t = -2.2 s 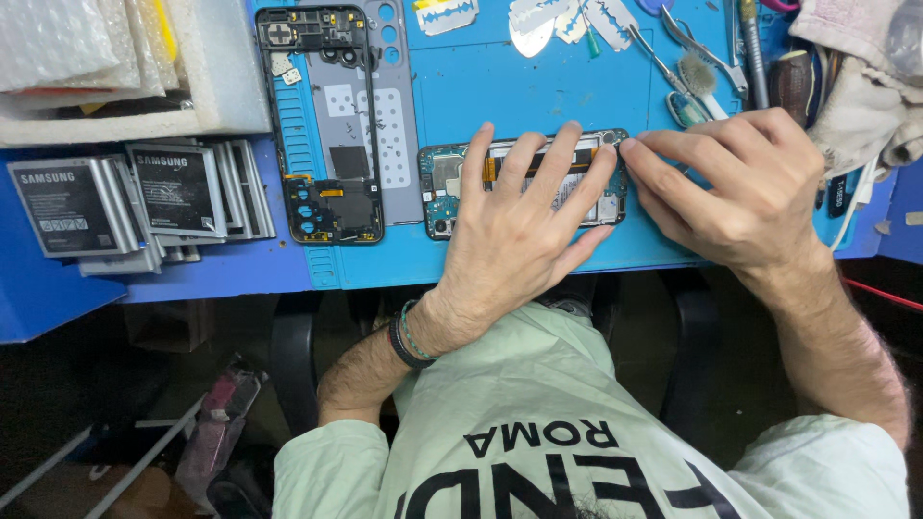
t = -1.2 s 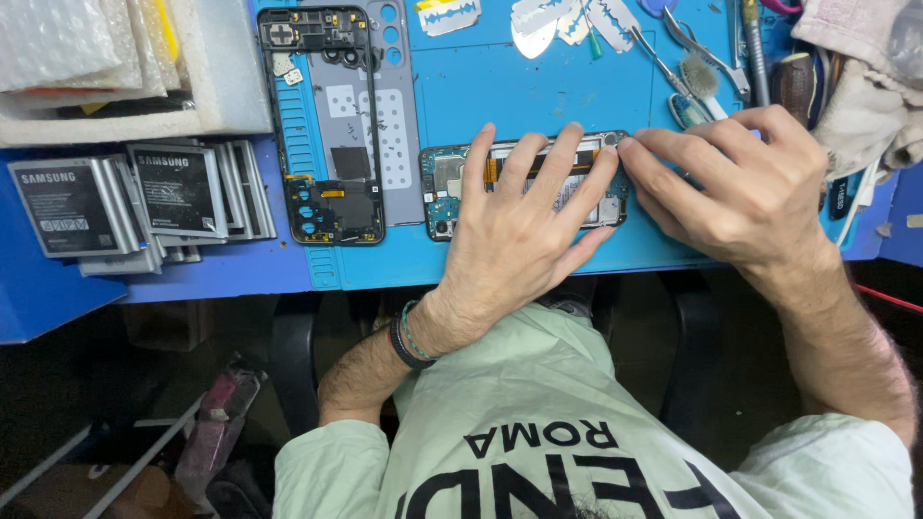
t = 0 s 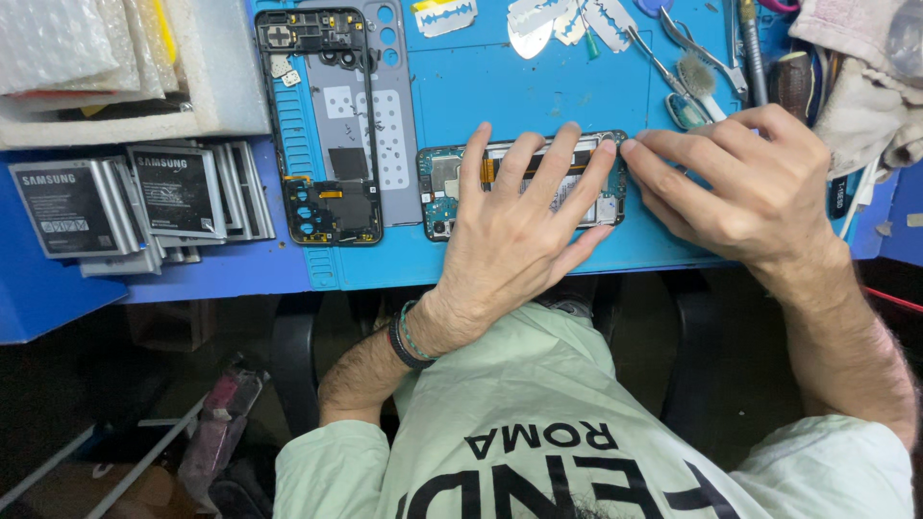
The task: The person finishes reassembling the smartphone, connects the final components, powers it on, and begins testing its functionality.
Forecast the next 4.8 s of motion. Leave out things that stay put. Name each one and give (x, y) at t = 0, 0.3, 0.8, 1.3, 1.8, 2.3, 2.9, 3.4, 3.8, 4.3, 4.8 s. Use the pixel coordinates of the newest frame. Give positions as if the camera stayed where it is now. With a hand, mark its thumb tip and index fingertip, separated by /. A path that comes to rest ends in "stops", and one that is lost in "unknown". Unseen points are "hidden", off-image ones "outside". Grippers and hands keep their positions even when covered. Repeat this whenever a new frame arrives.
right hand: (634, 172)/(630, 149) (630, 171)/(625, 148) (630, 162)/(627, 150) (639, 153)/(636, 141) (632, 159)/(629, 142) (640, 171)/(637, 141) (629, 166)/(629, 149) stops

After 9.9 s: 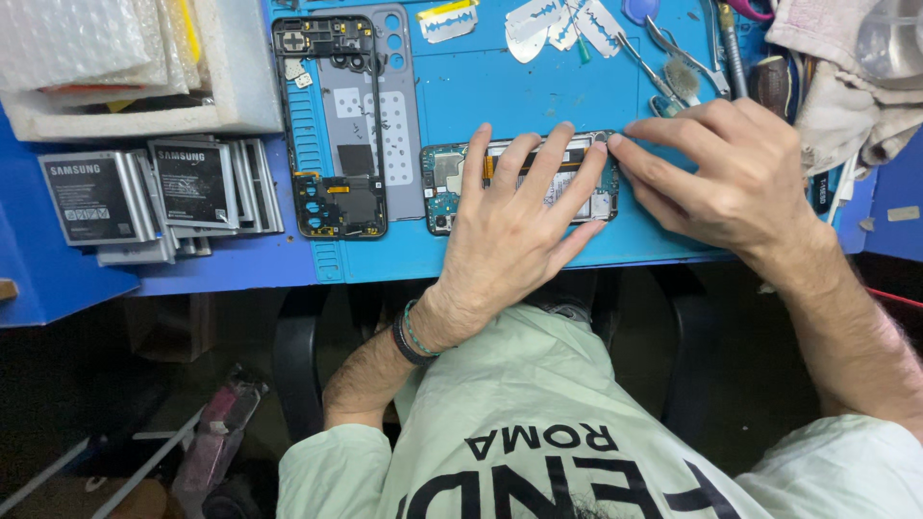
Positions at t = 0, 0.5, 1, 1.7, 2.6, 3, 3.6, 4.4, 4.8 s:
black plastic phone midframe: (332, 128) (332, 128) (332, 128) (332, 128) (332, 128) (343, 134) (364, 141) (484, 159) (648, 70)
left hand: (604, 217)/(596, 148) (606, 220)/(598, 146) (590, 206)/(598, 155) (304, 209)/(265, 195) (308, 237)/(333, 179) (313, 244)/(331, 170) (306, 227)/(344, 209) (387, 235)/(425, 216) (350, 246)/(295, 89)
right hand: (621, 159)/(614, 140) (618, 164)/(617, 146) (678, 152)/(671, 138) (644, 169)/(634, 165) (640, 173)/(625, 172) (642, 174)/(627, 173) (578, 154)/(572, 104) (553, 76)/(548, 46) (791, 69)/(785, 40)

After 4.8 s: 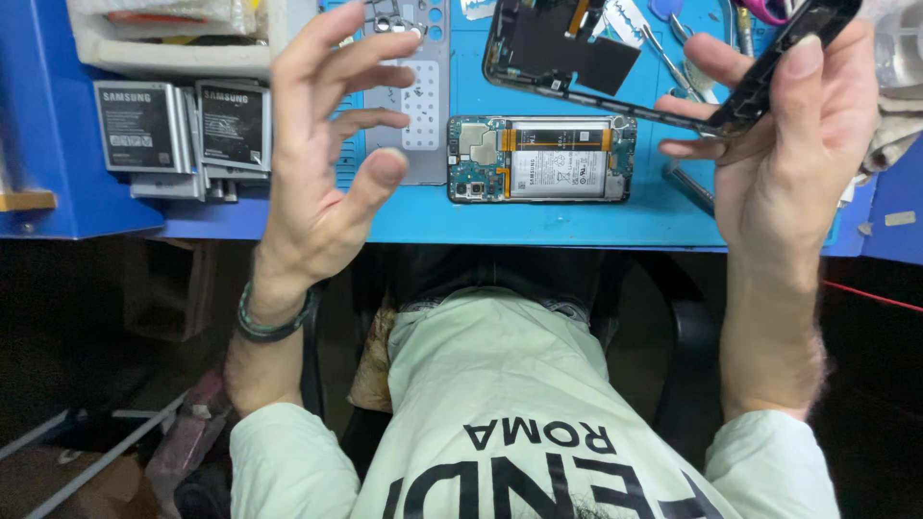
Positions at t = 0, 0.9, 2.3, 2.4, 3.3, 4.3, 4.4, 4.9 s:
opened smartphone with exposed battery and circuit board: (541, 160) (541, 160) (541, 160) (541, 160) (545, 167) (500, 119) (466, 106) (477, 120)
black plastic phone midframe: (663, 58) (588, 165) (765, 100) (765, 108) (745, 100) (778, 107) (773, 122) (709, 100)
left hand: (391, 160)/(352, 22) (529, 134)/(515, 117) unknown
right hand: (795, 49)/(790, 30) (678, 230)/(631, 198) (807, 193)/(709, 178) (798, 195)/(707, 179) (704, 214)/(714, 132) (728, 222)/(744, 103) (686, 222)/(738, 91) (602, 213)/(641, 76)

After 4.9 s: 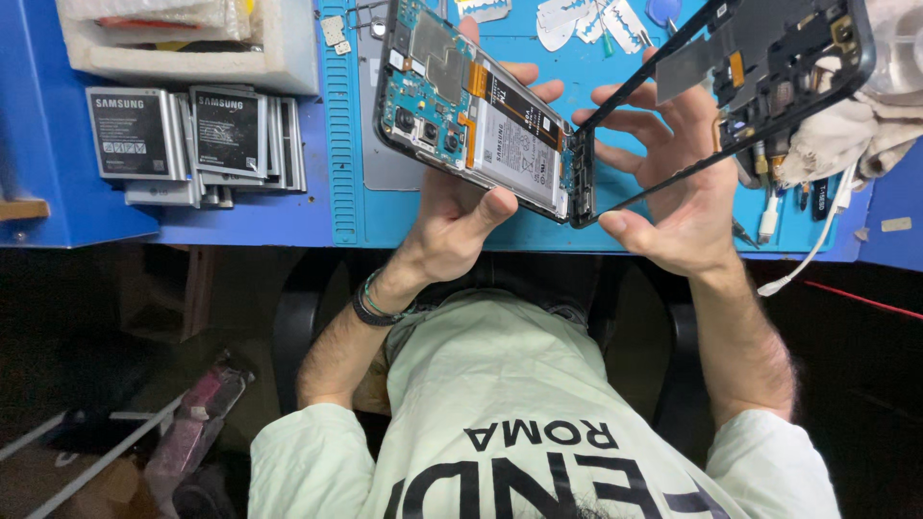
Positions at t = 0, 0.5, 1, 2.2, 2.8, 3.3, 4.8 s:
opened smartphone with exposed battery and circuit board: (479, 120) (512, 124) (517, 115) (522, 174) (577, 135) (563, 142) (561, 143)
black plastic phone midframe: (714, 101) (562, 104) (537, 110) (522, 173) (578, 137) (565, 141) (562, 138)
left hand: (504, 193)/(457, 35) (557, 224)/(514, 71) (553, 221)/(534, 91) (586, 234)/(510, 91) (572, 33)/(592, 17) (552, 26)/(537, 41) (568, 24)/(553, 34)
right hand: (604, 215)/(645, 77) (564, 222)/(591, 72) (550, 226)/(557, 96) (613, 114)/(590, 87) (624, 38)/(626, 15) (612, 30)/(607, 29) (577, 53)/(588, 26)

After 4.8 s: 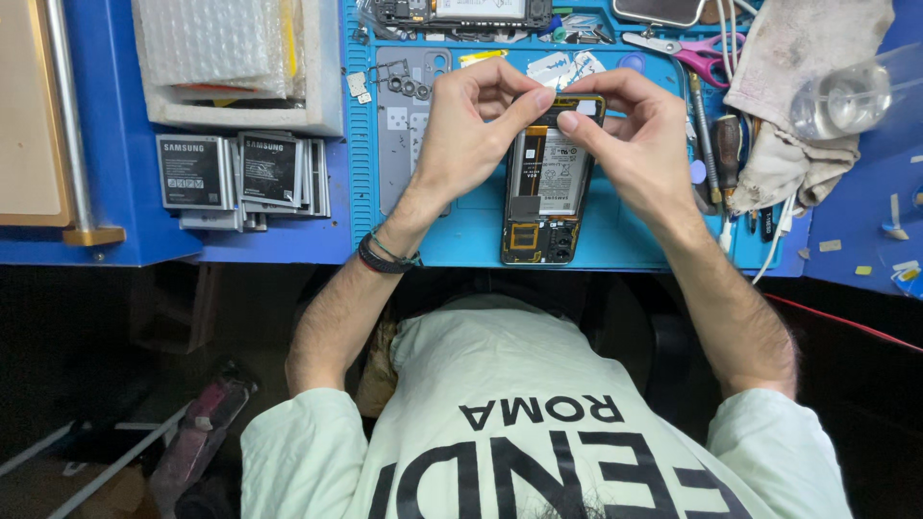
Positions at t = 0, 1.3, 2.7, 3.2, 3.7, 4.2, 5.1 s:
opened smartphone with exposed battery and circuit board: (549, 180) (549, 177) (544, 166) (541, 160) (540, 163) (541, 166) (538, 156)
black plastic phone midframe: (549, 180) (549, 177) (544, 166) (541, 160) (540, 163) (541, 166) (538, 156)
left hand: (552, 95)/(542, 101) (531, 97)/(524, 102) (525, 103)/(517, 88) (530, 69)/(535, 71) (519, 70)/(510, 87) (565, 83)/(574, 70) (576, 54)/(574, 61)
right hand: (561, 115)/(569, 94) (532, 108)/(540, 90) (552, 88)/(551, 69) (592, 77)/(592, 87) (583, 101)/(583, 92) (584, 99)/(584, 100) (572, 113)/(571, 113)

